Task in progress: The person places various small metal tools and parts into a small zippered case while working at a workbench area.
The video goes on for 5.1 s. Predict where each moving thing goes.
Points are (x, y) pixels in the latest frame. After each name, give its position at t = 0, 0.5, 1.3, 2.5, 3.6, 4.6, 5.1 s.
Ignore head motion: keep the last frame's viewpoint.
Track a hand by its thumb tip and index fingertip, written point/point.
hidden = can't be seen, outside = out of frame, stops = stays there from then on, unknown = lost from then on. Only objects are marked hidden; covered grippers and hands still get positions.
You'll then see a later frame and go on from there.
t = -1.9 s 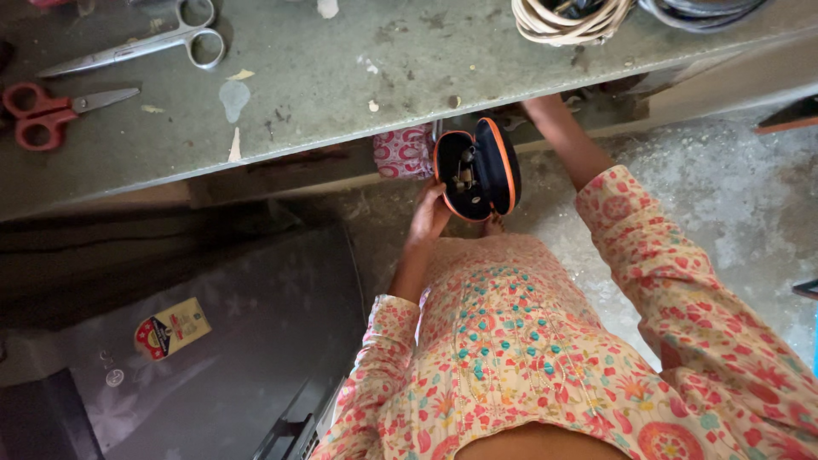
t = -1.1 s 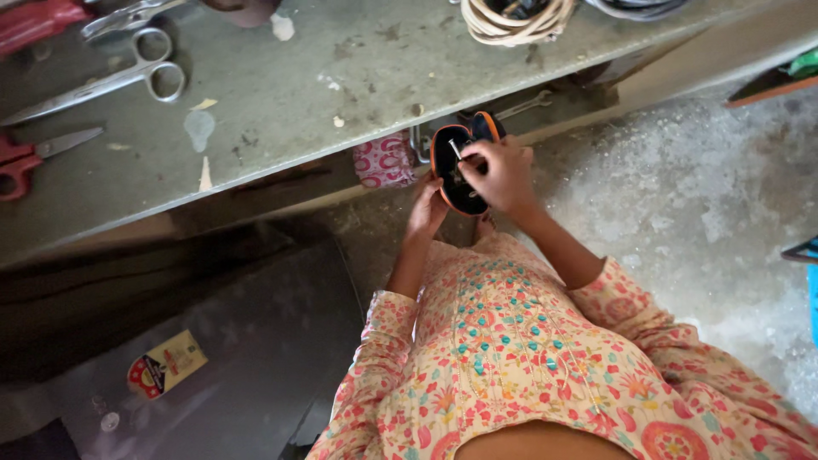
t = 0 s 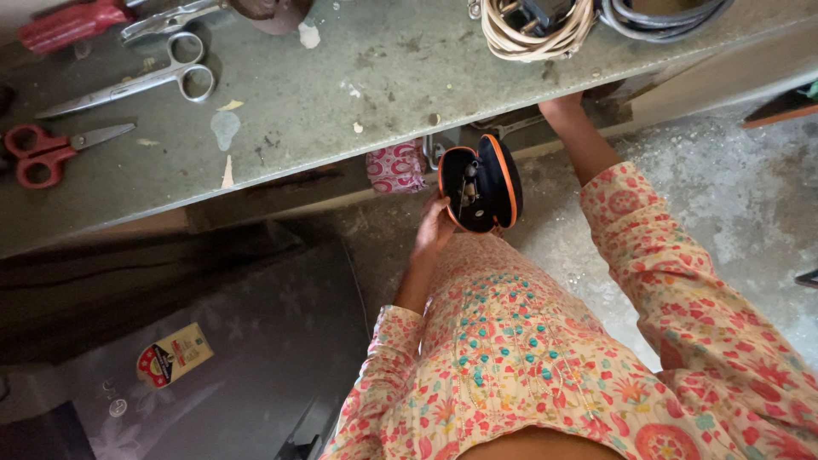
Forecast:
long thin metal pin: hidden hidden hidden (467, 179) (458, 207) hidden hidden
right hand: (583, 44)/(558, 28) (534, 51)/(511, 42) (497, 76)/(498, 57) (481, 231)/(471, 218) (511, 86)/(512, 79) (449, 195)/(455, 186) (460, 207)/(459, 195)

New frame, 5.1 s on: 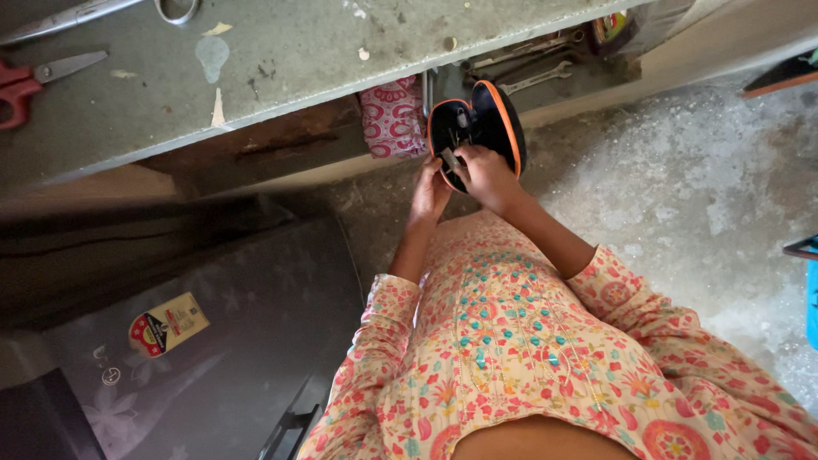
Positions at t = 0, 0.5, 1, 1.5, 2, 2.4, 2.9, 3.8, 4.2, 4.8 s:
black zippered case with orange trim: (476, 133) (460, 147) (452, 158) (451, 151) (451, 153) (450, 150) (454, 149) (479, 142) stops
left hand: (436, 161)/(445, 147) (432, 166)/(439, 152) (416, 174)/(424, 162) (415, 167)/(423, 153) (415, 170)/(422, 155) (417, 168)/(424, 151) (420, 166)/(428, 151) (439, 161)/(446, 145) stops
right hand: (459, 167)/(458, 155) (475, 142)/(461, 128) (475, 60)/(477, 56) (472, 51)/(478, 39) (444, 55)/(448, 32) (443, 48)/(440, 28) (444, 47)/(448, 31) (460, 126)/(459, 112) (452, 141)/(458, 123) (455, 133)/(461, 117)

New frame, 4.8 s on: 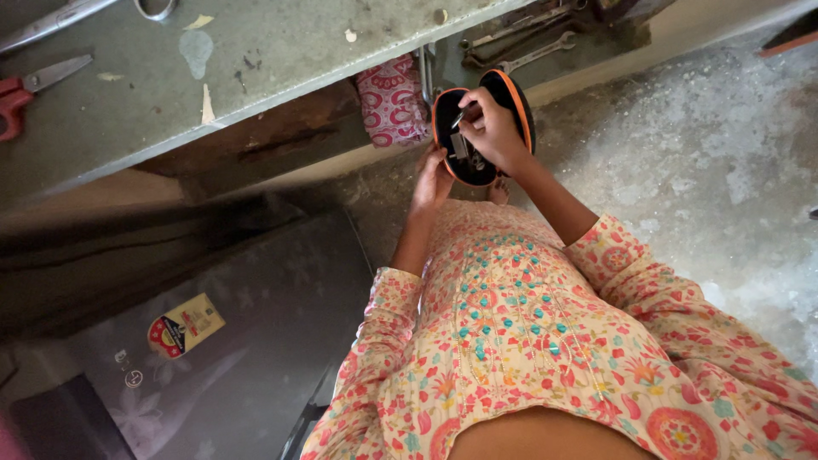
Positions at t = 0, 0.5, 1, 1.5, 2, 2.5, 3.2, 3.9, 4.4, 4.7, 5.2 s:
black zippered case with orange trim: (483, 128) (482, 128) (487, 127) (484, 128) (488, 128) (484, 127) (482, 127) (479, 126) (477, 127) (473, 128) (471, 146)
flat rectangular metal piece: (459, 146) (459, 146) (459, 146) (459, 146) (459, 146) (454, 143) (470, 146) (474, 165) (476, 173) stops
left hand: (443, 151)/(449, 134) (441, 149)/(448, 131) (445, 152)/(452, 135) (445, 152)/(450, 135) (445, 152)/(451, 134) (443, 152)/(451, 135) (441, 154)/(449, 135) (438, 155)/(443, 139) (434, 156)/(440, 137) (433, 155)/(440, 135) (435, 166)/(441, 150)
right hand: (459, 123)/(464, 107) (459, 128)/(454, 99) (458, 131)/(460, 119) (456, 138)/(454, 121) (447, 124)/(448, 109) (457, 159)/(454, 125) (480, 159)/(468, 132) (449, 152)/(456, 143) (444, 136)/(446, 124) (444, 149)/(442, 131) (472, 144)/(465, 138)

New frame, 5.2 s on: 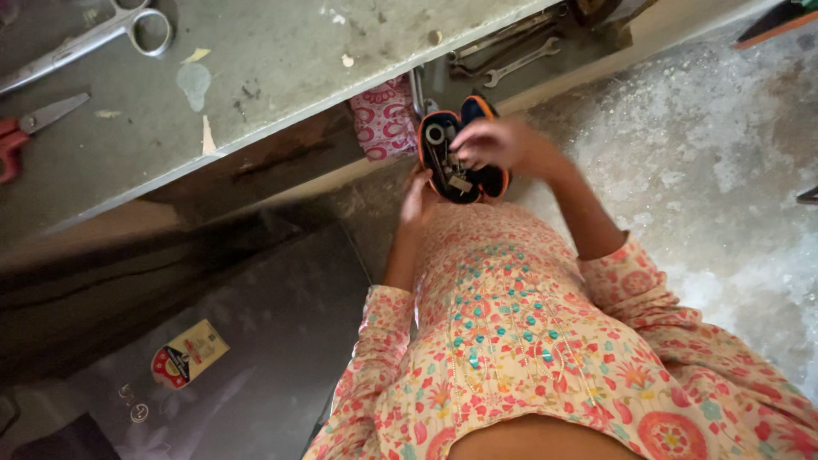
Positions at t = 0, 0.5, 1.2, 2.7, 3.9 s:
black zippered case with orange trim: (463, 152) (475, 153) (475, 151) (472, 145) (477, 144)
left hand: (428, 173)/(433, 157) (439, 172)/(446, 158) (441, 173)/(448, 163) (438, 163)/(443, 151) (442, 163)/(448, 150)
right hand: (464, 152)/(457, 146) (566, 53)/(565, 39) (534, 24)/(533, 21) outside (491, 29)/(491, 30)

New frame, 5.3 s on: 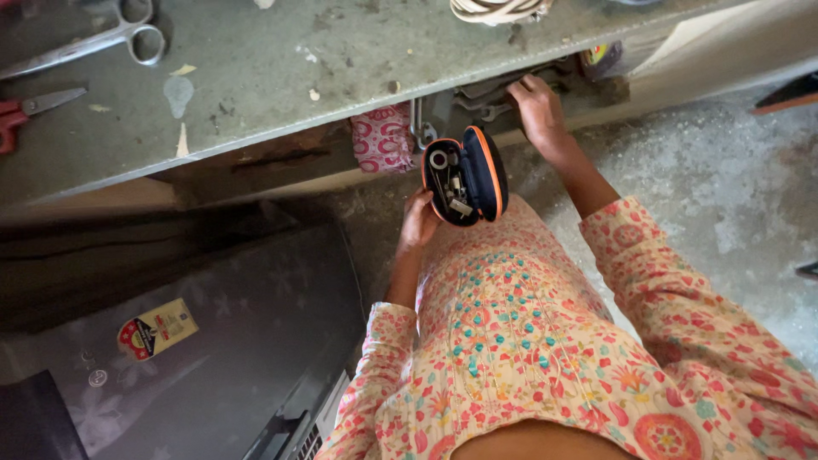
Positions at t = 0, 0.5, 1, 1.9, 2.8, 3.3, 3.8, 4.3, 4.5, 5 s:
black zippered case with orange trim: (464, 178) (470, 181) (474, 183) (468, 187) (435, 199) (432, 200) (442, 188) (482, 175) (508, 170) (575, 163)
silver open-ended wrench: (501, 109) (506, 113) (522, 108) (511, 112) stops
small thin metal part: hidden hidden hidden hidden hidden (457, 124) (488, 125) (573, 137) (701, 96) hidden
left hand: (429, 194)/(439, 182) (433, 196)/(442, 183) (435, 198)/(446, 185) (432, 205)/(441, 191) (403, 220)/(411, 205) (398, 215)/(406, 200) (405, 206)/(412, 192) (441, 192)/(451, 174) (461, 184)/(474, 168) (514, 170)/(526, 149)
right hand: (522, 95)/(514, 86) (522, 93)/(513, 83) (542, 117)/(533, 102) (528, 130)/(518, 106) (435, 133)/(438, 124) (455, 126)/(456, 121) (480, 133)/(483, 118) (588, 135)/(587, 123) (737, 78)/(739, 77) outside

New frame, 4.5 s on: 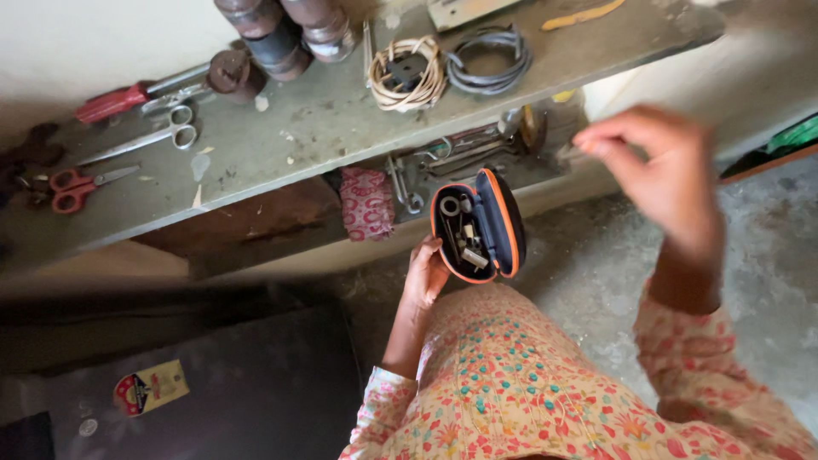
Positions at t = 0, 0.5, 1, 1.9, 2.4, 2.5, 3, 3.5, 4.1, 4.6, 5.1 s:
black zippered case with orange trim: (477, 226) (524, 215) (538, 203) (554, 209) (553, 210) (554, 210) (556, 205) (546, 194) (546, 189) (551, 176) (534, 184)
flat yellow strip: (583, 15) (583, 15) (583, 15) (583, 15) (583, 15) (583, 15) (583, 15) (583, 15) (559, 104) (546, 151) hidden
left hand: (437, 240)/(449, 227) (472, 224)/(483, 207) (483, 208)/(496, 189) (501, 214)/(510, 197) (496, 216)/(505, 194) (496, 216)/(505, 193) (494, 215)/(505, 194) (490, 204)/(501, 188) (491, 196)/(501, 182) (496, 201)/(505, 178) (481, 216)/(488, 194)
right hand: (587, 138)/(588, 137) outside (659, 26)/(671, 25) (543, 156)/(533, 144) (532, 151)/(525, 138) (534, 153)/(527, 140) (539, 148)/(535, 138) (618, 60)/(624, 16) (657, 97)/(663, 90) (542, 191)/(547, 175) (502, 212)/(490, 199)

